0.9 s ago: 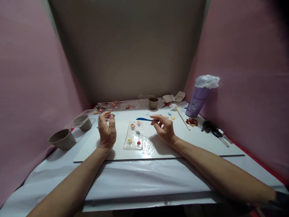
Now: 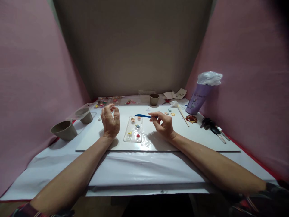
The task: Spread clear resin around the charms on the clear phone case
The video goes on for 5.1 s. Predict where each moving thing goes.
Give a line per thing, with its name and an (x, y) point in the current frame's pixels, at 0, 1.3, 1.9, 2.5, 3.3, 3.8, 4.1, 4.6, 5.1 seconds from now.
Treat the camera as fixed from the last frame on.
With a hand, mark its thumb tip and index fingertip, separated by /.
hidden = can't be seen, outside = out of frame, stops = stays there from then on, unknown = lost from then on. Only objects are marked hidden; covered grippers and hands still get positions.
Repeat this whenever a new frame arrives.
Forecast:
left hand: (116, 109)/(115, 106) (116, 109)/(116, 106) (117, 110)/(116, 106) (118, 110)/(117, 106) (120, 111)/(118, 108) (120, 113)/(119, 110) stops

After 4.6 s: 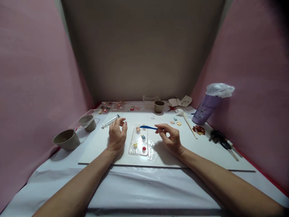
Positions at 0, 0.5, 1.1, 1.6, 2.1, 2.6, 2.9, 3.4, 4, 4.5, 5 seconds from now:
blue plastic spatula: (151, 128) (152, 126) (154, 124) (155, 123) (156, 121) (157, 123) (161, 115) (162, 150) (163, 153) (165, 157) (165, 157)
left hand: (126, 123)/(126, 120) (124, 123)/(125, 121) (121, 123)/(122, 121) (146, 157)/(147, 155) (188, 204)/(182, 210) (188, 202)/(184, 204) (189, 206)/(186, 202) (186, 212)/(181, 210) (185, 209)/(181, 208) stops
right hand: (160, 130)/(155, 126) (161, 129)/(156, 125) (162, 127)/(158, 123) (163, 125)/(159, 122) (164, 122)/(162, 120) (163, 120)/(162, 120) (167, 113)/(166, 113) (175, 153)/(166, 152) (178, 159)/(169, 157) (180, 159)/(171, 158) (180, 160)/(171, 158)

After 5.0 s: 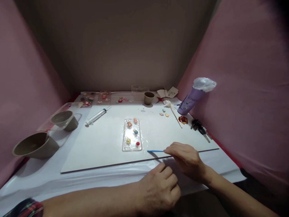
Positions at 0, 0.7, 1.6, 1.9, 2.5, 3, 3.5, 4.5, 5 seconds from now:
blue plastic spatula: (159, 151) (155, 148) (158, 136) (159, 137) (155, 130) (155, 134) (155, 134) (153, 132) (152, 132)
right hand: (172, 151)/(165, 152) (169, 150)/(162, 150) (169, 133)/(165, 136) (168, 131)/(165, 135) (163, 126)/(161, 129) (164, 131)/(161, 133) (164, 132)/(160, 134) (163, 129)/(159, 132) (162, 131)/(157, 133)

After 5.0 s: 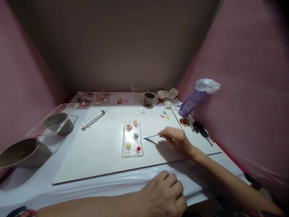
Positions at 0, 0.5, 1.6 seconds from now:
blue plastic spatula: (154, 136) (158, 137) (157, 147)
right hand: (165, 135)/(160, 138) (167, 137)/(163, 138) (165, 145)/(163, 148)

